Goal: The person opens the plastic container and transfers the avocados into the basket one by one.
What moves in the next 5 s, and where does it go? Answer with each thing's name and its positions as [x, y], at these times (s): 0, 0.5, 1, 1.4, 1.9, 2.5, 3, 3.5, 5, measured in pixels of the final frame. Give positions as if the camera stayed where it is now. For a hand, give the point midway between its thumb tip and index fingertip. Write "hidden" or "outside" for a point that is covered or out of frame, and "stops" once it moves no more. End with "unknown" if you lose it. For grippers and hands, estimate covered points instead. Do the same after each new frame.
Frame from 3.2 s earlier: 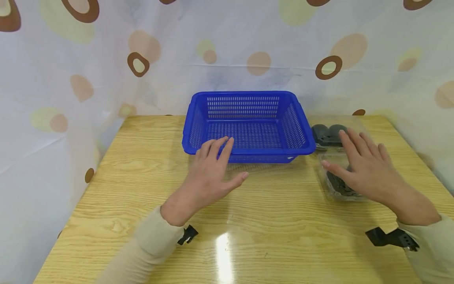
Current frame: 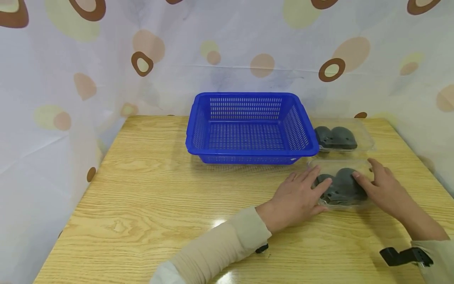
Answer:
clear plastic clamshell container: [340, 184] [331, 186] [316, 189] [300, 191] [281, 193] [259, 193] [242, 193] [231, 194] [229, 192]
dark green avocado: [350, 184] [341, 186] [325, 189] [310, 191] [291, 193] [269, 192] [254, 192] [242, 192] [242, 191]
dark green avocado: [326, 188] [316, 190] [301, 193] [286, 194] [268, 197] [245, 197] [230, 197] [218, 197] [216, 193]
left hand: [330, 192] [318, 194] [301, 197] [285, 199] [265, 200] [243, 200] [227, 200] [214, 200] [235, 204]
right hand: [362, 164] [352, 166] [337, 169] [323, 172] [306, 175] [284, 174] [268, 174] [258, 176] [264, 178]

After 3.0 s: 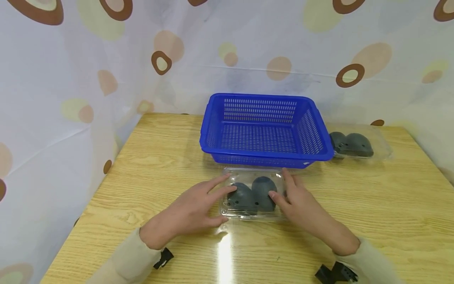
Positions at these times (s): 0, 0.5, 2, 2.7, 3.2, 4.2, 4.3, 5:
clear plastic clamshell container: [253, 194] [242, 193] [239, 192] [238, 193] [239, 193] [242, 193] stops
dark green avocado: [265, 193] [255, 193] [259, 192] stops
dark green avocado: [240, 197] [231, 197] [236, 191] stops
left hand: [237, 200] [224, 199] [245, 204] [243, 207] [244, 205] [246, 205] [247, 205] [258, 205]
right hand: [280, 177] [270, 178] [275, 181] [276, 206] [277, 207] stops

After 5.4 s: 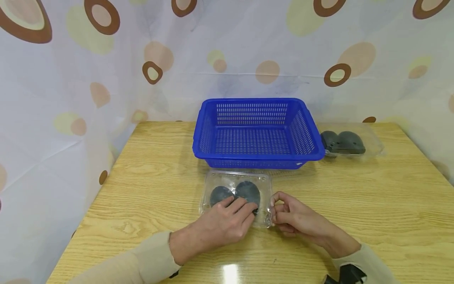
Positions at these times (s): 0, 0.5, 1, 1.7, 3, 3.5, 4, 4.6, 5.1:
clear plastic clamshell container: [238, 199] [237, 199] [236, 198] [237, 199] [237, 201] [236, 200] [231, 200] [223, 199] [222, 199]
dark green avocado: [248, 196] [248, 196] [248, 196] [248, 196] [248, 196] [248, 196] [248, 196] [231, 204] [231, 201]
dark green avocado: [222, 199] [222, 199] [222, 199] [222, 199] [222, 199] [222, 199] [222, 199] [204, 210] [203, 206]
left hand: [253, 210] [251, 209] [258, 211] [267, 204] [231, 182] [215, 163] [211, 175] [218, 200] unknown
right hand: [274, 210] [274, 212] [275, 212] [273, 210] [275, 210] [274, 210] [270, 214] [262, 214] [259, 204]

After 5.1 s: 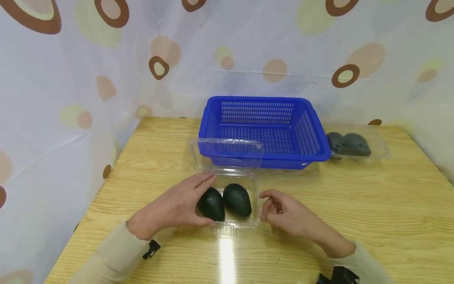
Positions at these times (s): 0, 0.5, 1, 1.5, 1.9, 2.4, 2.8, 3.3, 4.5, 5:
dark green avocado: [237, 200] [237, 200] [237, 197] [234, 195] [233, 195] [235, 195] [243, 193] [256, 193] [295, 158] [293, 144]
right hand: [265, 204] [258, 191] [240, 199] [238, 194] [236, 191] [239, 190] [244, 190] [256, 188] [294, 154] [293, 140]

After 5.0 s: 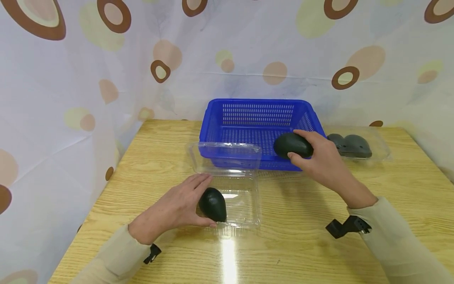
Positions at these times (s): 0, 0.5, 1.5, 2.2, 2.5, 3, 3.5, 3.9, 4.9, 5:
dark green avocado: [293, 146] [287, 139] [281, 146] [281, 150] [281, 150] [290, 153] stops
right hand: [293, 142] [289, 134] [282, 142] [282, 149] [283, 149] [284, 142] [283, 140] [278, 151] [229, 195] [225, 195]

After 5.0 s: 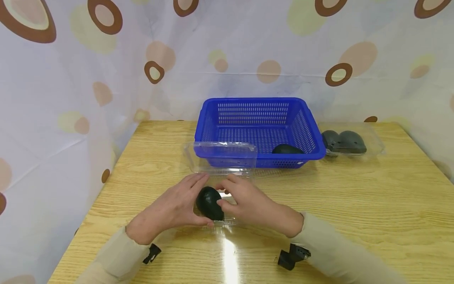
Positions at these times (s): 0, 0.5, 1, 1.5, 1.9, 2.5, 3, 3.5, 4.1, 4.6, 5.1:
dark green avocado: [210, 203] [208, 203] [209, 204] [209, 205] [213, 203] [227, 194] [241, 188] [256, 183] [282, 164] [283, 148] [276, 140]
right hand: [222, 194] [212, 196] [209, 198] [208, 200] [213, 199] [225, 191] [238, 184] [253, 180] [276, 161] [278, 145] [272, 137]

